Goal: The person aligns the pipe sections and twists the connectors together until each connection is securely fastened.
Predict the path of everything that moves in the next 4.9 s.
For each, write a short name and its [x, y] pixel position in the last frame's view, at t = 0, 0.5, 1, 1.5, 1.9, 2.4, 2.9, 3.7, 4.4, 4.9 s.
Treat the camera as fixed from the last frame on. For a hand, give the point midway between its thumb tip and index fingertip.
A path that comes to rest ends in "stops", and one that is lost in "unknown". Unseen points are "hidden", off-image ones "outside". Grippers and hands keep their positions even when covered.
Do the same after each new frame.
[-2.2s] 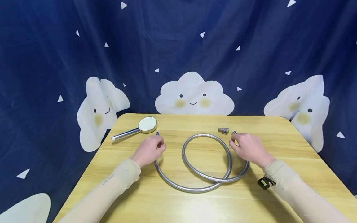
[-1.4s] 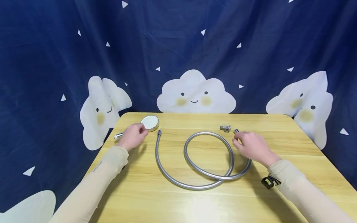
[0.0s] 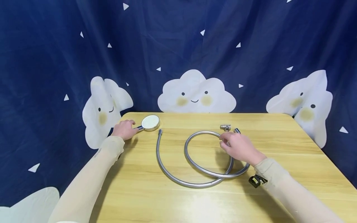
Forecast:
left hand: [134, 126] [131, 130] [131, 134] [133, 136] [135, 138] [136, 138] [138, 139] [140, 136] [144, 137] [145, 134]
right hand: [220, 142] [218, 143] [209, 141] [198, 139] [189, 139] [178, 137] [173, 136] [168, 137] stops

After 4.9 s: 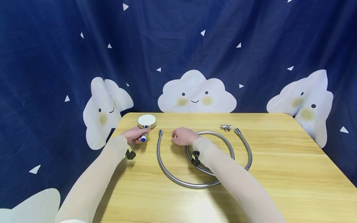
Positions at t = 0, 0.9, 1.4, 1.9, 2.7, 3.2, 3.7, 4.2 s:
chrome shower head with white face: [147, 125] [146, 118] [142, 113] [141, 112] [139, 110] stops
left hand: [145, 134] [148, 129] [148, 124] [147, 123] stops
right hand: [170, 139] [169, 140] [164, 141] [161, 140] [157, 140] [158, 140] [155, 141] [152, 138]

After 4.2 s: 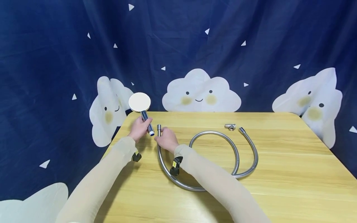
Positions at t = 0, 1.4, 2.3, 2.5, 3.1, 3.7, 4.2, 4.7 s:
chrome shower head with white face: [142, 109] [137, 102] [136, 102] [136, 102] [139, 102] stops
left hand: [149, 120] [144, 111] [143, 111] [143, 112] [145, 112] stops
right hand: [156, 136] [148, 136] stops

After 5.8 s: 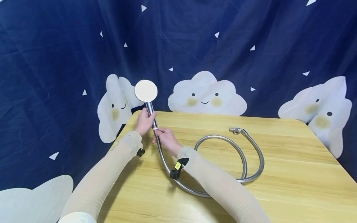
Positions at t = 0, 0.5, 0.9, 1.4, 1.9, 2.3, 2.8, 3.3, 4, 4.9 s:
chrome shower head with white face: [148, 100] [149, 100] [148, 100] [150, 100] [153, 100] [149, 101] [156, 100] [148, 100] stops

